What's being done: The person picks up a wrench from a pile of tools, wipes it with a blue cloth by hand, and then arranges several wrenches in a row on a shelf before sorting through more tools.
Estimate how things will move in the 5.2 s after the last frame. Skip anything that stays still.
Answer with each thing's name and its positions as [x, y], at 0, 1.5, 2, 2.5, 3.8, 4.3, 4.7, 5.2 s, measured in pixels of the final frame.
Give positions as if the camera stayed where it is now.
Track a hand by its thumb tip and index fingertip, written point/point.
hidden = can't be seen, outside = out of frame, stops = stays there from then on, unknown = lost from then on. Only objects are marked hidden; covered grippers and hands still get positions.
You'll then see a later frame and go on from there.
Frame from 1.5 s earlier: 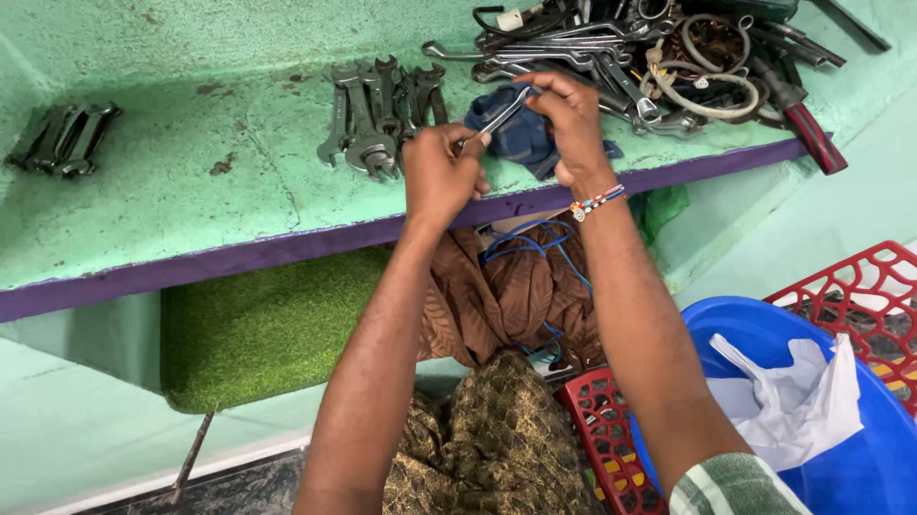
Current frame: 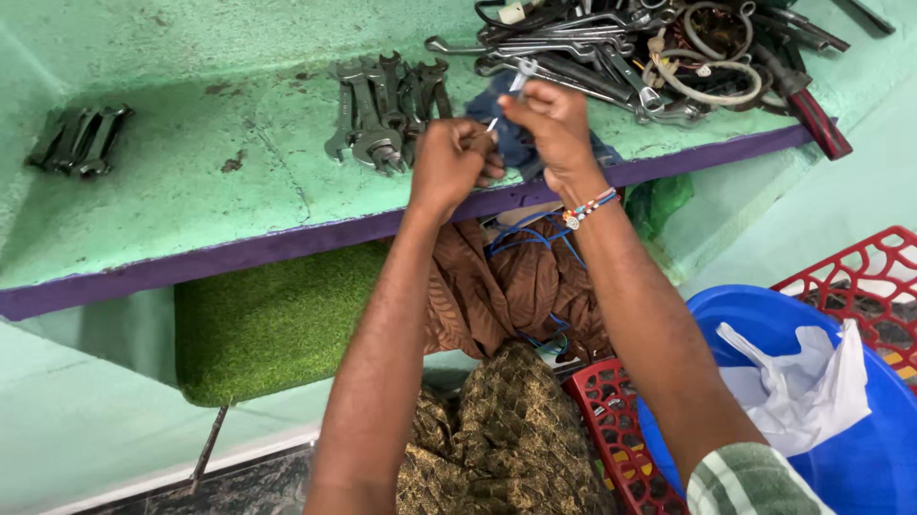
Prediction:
small silver open-ended wrench: [506, 103] [514, 109] [503, 88] [460, 113] [497, 114] [518, 118] [491, 114] [502, 120]
blue cloth: [516, 132] [516, 132] [516, 132] [516, 132] [519, 132] [532, 121] [516, 129] [524, 122]
left hand: [492, 134]/[497, 145] [502, 133]/[498, 154] [477, 102]/[471, 130] [434, 85]/[440, 104] [491, 126]/[488, 143] [503, 135]/[499, 142] [488, 124]/[484, 108] [491, 142]/[489, 145]
right hand: [501, 106]/[499, 100] [528, 86]/[530, 94] [502, 104]/[498, 103] [482, 139]/[487, 139] [532, 87]/[517, 82] [561, 80]/[549, 76] [519, 91]/[513, 80] [553, 77]/[548, 77]

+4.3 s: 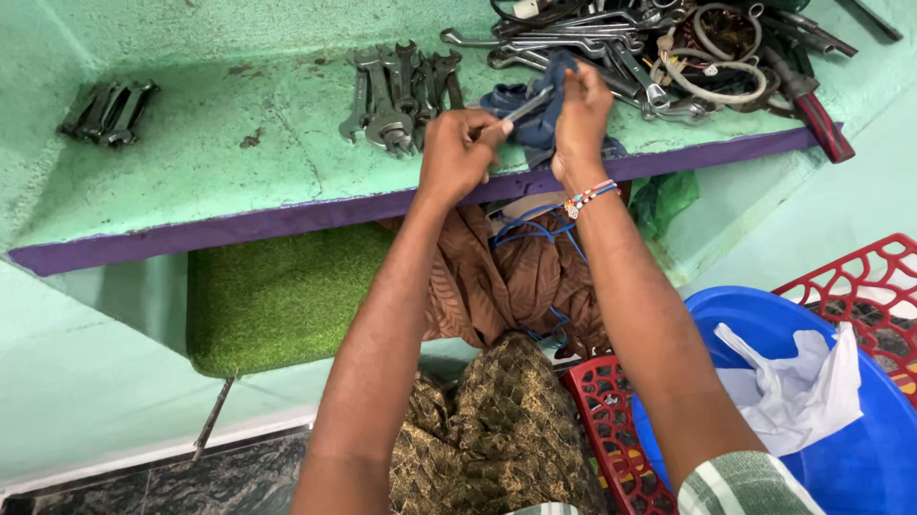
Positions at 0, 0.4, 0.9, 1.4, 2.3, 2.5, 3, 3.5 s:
small silver open-ended wrench: [523, 110] [497, 106] [507, 112] [499, 103] [489, 82] [488, 80] [459, 103] [281, 134]
blue cloth: [537, 114] [521, 121] [529, 116] [514, 138] [511, 130] stops
left hand: [508, 126]/[504, 134] [494, 115]/[490, 99] [496, 133]/[495, 136] [486, 134]/[492, 140] [480, 117]/[484, 136] [479, 114]/[484, 131] [444, 140]/[454, 160] [137, 150]/[140, 145]
right hand: [567, 75]/[555, 71] [525, 84]/[519, 73] [559, 71]/[554, 72] [493, 121]/[487, 113] [502, 102]/[506, 104] [510, 84]/[534, 80] [487, 97]/[483, 93] [289, 125]/[286, 110]

